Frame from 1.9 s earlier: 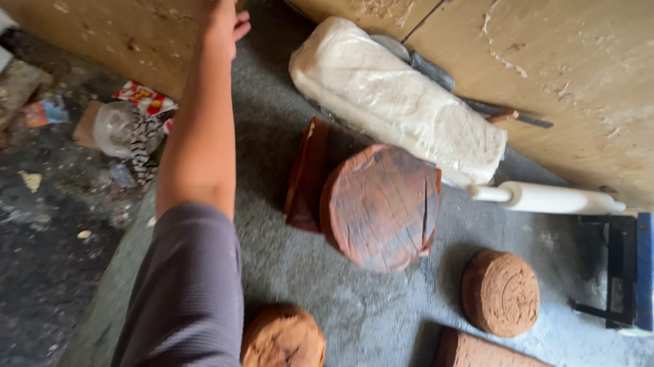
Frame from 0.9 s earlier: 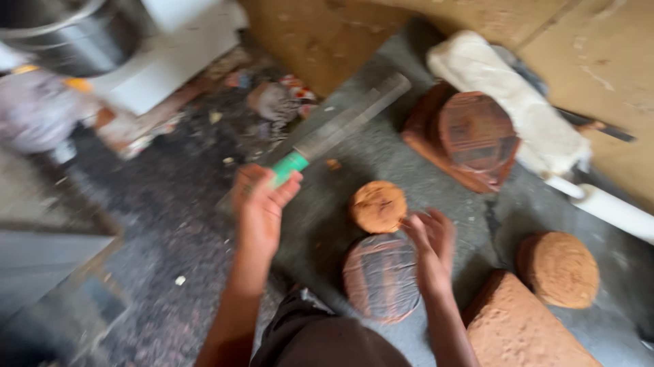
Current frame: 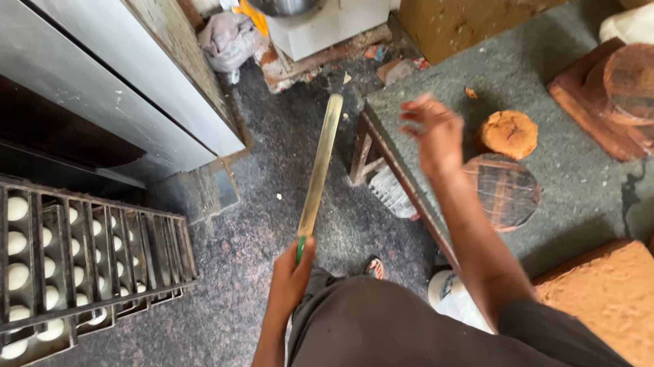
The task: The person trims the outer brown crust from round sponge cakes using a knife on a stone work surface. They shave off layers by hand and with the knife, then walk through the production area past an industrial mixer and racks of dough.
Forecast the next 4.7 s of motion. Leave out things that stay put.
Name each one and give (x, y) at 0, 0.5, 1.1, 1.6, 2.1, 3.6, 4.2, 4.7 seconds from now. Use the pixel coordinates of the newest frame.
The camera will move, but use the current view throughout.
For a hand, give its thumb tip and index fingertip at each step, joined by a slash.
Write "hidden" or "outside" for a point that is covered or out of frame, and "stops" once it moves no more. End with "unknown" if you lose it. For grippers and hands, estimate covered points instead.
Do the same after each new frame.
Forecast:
long knife with green handle: (319, 178) (241, 85) outside outside outside (341, 66) (533, 261) (647, 254)
medium round sponge cake: (499, 192) (499, 192) (499, 192) (499, 192) (499, 192) (499, 192) (504, 197) (581, 215)
left hand: (309, 244)/(311, 259) (226, 146)/(233, 151) outside outside outside (320, 32)/(303, 32) (495, 188)/(482, 169) (571, 233)/(610, 188)
right hand: (420, 104)/(414, 108) (291, 132)/(306, 113) outside outside outside (402, 143)/(414, 150) (507, 242)/(501, 247) (625, 243)/(607, 243)

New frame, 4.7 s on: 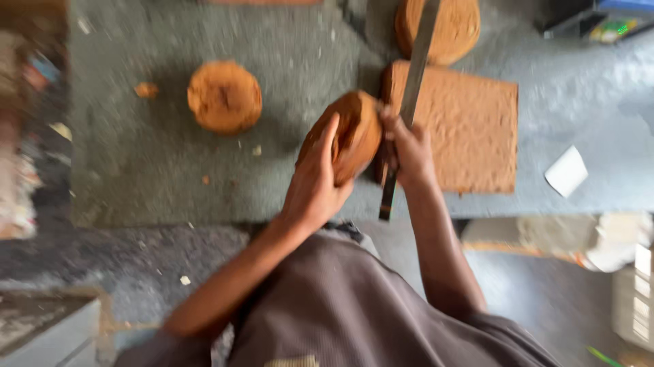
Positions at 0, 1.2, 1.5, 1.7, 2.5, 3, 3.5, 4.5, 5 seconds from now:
long knife with green handle: (409, 102) (345, 103) (315, 106) (301, 97) (337, 124) (356, 106) (131, 63) (252, 83) (247, 130)
medium round sponge cake: (342, 138) (269, 119) (274, 116) (276, 122) (274, 150) (217, 169) (11, 313) (141, 146) (133, 139)
stained newspaper cake liner: hidden hidden hidden hidden (296, 148) (284, 125) (25, 100) hidden hidden
left hand: (353, 168)/(330, 110) (295, 113)/(261, 99) (301, 95)/(259, 90) (295, 98)/(267, 97) (273, 140)/(253, 124) (229, 169)/(214, 145) (4, 327)/(19, 279) (215, 158)/(196, 138) (193, 114)/(154, 93)
right hand: (389, 111)/(381, 118) (327, 150)/(331, 141) (321, 148)/(328, 137) (319, 143)/(324, 135) (325, 148)/(324, 150) (336, 117)/(338, 123) outside/(87, 14) (269, 125)/(275, 124) (263, 148)/(274, 167)

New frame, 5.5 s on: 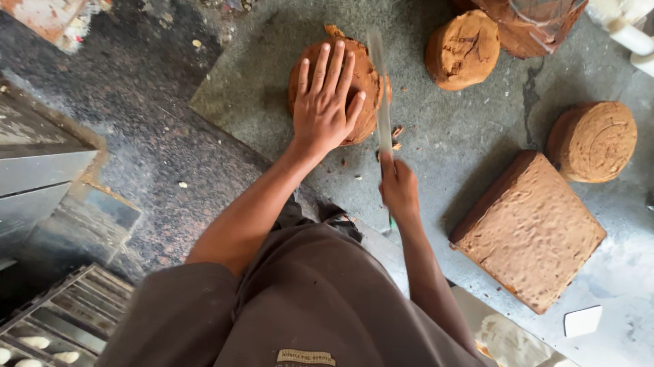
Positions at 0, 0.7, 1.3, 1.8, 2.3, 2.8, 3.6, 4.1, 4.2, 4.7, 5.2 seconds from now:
long knife with green handle: (384, 127) (372, 160) (388, 114) (359, 127) (343, 108) (338, 157) (393, 121) (333, 117) (326, 135) (313, 129) (448, 174)
medium round sponge cake: (335, 92) (342, 90) (339, 88) (346, 89) (344, 94) (344, 88) (351, 100) (344, 90) (342, 84) (342, 82) (362, 113)
left hand: (361, 95)/(347, 56) (310, 75)/(300, 51) (309, 71)/(302, 49) (310, 75)/(302, 52) (308, 78)/(302, 54) (303, 73)/(296, 46) (341, 105)/(325, 70) (300, 91)/(293, 61) (300, 85)/(293, 54) (282, 63)/(283, 48) (373, 94)/(348, 57)
right hand: (386, 153)/(382, 176) (373, 164)/(372, 188) (387, 150)/(377, 168) (365, 160)/(368, 179) (351, 154)/(354, 178) (340, 169)/(342, 191) (401, 163)/(393, 184) (335, 159)/(337, 180) (330, 169)/(329, 192) (316, 172)/(320, 190) (436, 196)/(413, 219)

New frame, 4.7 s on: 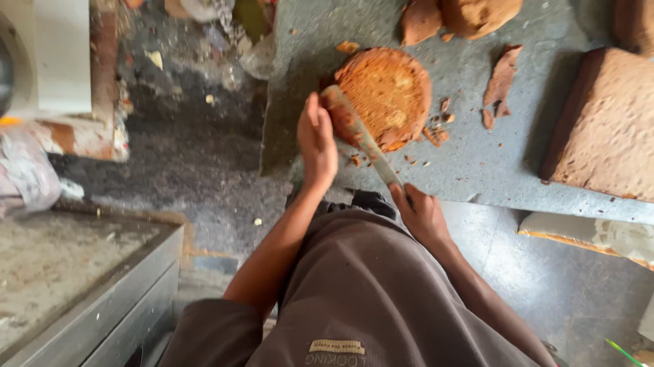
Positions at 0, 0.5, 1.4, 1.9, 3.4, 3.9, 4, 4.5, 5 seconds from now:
long knife with green handle: (370, 151) (520, 131) (481, 87) (480, 90) (481, 68) (482, 67) (485, 73) (492, 68) (480, 88)
medium round sponge cake: (380, 100) (413, 120) (478, 95) (482, 94) (507, 87) (469, 85) (462, 85) (482, 86) (449, 76)
left hand: (323, 114)/(311, 95) (419, 102)/(378, 78) (471, 110)/(475, 26) (476, 106)/(466, 5) (506, 107)/outside (462, 105)/(445, 63) (462, 101)/(439, 59) (484, 110)/(455, 67) (467, 91)/(424, 67)
right hand: (392, 189)/(402, 201) (516, 157)/(500, 187) (490, 136)/(474, 164) (493, 144)/(482, 163) (495, 116)/(488, 145) (494, 119)/(487, 141) (498, 126)/(489, 145) (497, 110)/(492, 143) (494, 135)/(495, 157)

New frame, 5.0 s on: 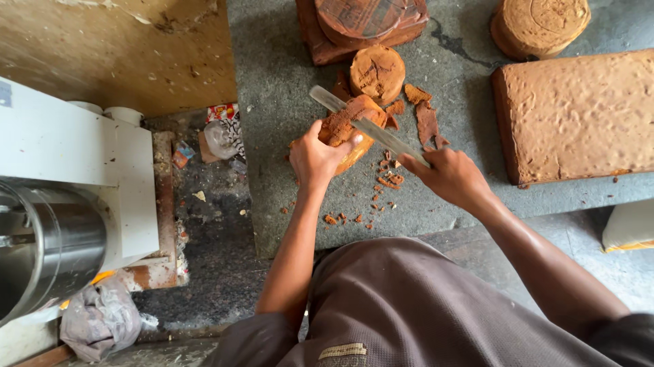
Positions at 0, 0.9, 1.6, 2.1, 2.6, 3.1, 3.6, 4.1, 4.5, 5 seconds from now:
long knife with green handle: (376, 133) (378, 136) (369, 130) (372, 116) (369, 124) (386, 141) (378, 131) (379, 138) (373, 130) (383, 143)
medium round sponge cake: (350, 133) (358, 129) (357, 136) (369, 128) (357, 136) (359, 132) (354, 133) (355, 135) (359, 135) (349, 133)
left hand: (364, 138)/(335, 133) (366, 136)/(342, 128) (360, 150)/(335, 128) (383, 150)/(345, 122) (361, 149)/(334, 129) (370, 137)/(338, 119) (360, 147)/(333, 131) (367, 142)/(335, 124) (360, 148)/(340, 137) (353, 135)/(333, 124)
right hand: (400, 161)/(422, 177) (400, 165)/(421, 179) (392, 155)/(408, 167) (395, 144)/(417, 162) (395, 154)/(410, 171) (408, 164)/(430, 179) (405, 160)/(419, 169) (402, 165)/(419, 176) (400, 155)/(415, 173) (406, 167)/(419, 179)

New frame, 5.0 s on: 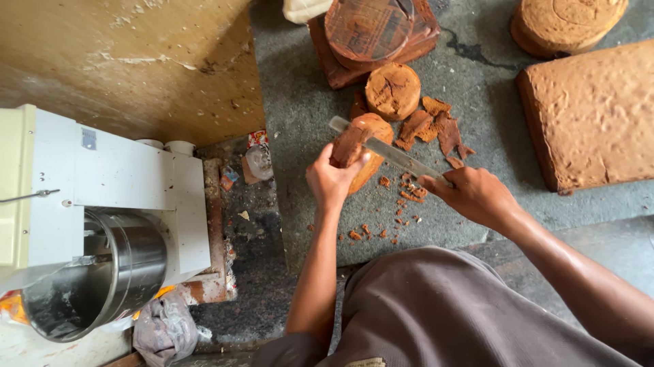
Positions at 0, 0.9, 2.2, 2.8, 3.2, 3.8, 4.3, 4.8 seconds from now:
long knife with green handle: (396, 157) (395, 152) (379, 160) (368, 152) (385, 157) (378, 146) (391, 158) (393, 132)
medium round sponge cake: (362, 151) (361, 152) (349, 166) (357, 161) (356, 158) (373, 147) (360, 158) (367, 150)
left hand: (365, 152)/(347, 143) (366, 158)/(349, 145) (353, 169)/(333, 156) (364, 162)/(339, 152) (359, 167)/(336, 158) (382, 156)/(355, 155) (364, 167)/(342, 158) (370, 174)/(342, 158)
right hand: (419, 180)/(437, 190) (419, 177)/(441, 188) (410, 188)/(430, 207) (394, 178)/(418, 193) (417, 186)/(442, 204) (407, 173)/(436, 188) (422, 183)/(448, 202) (415, 162)/(443, 187)

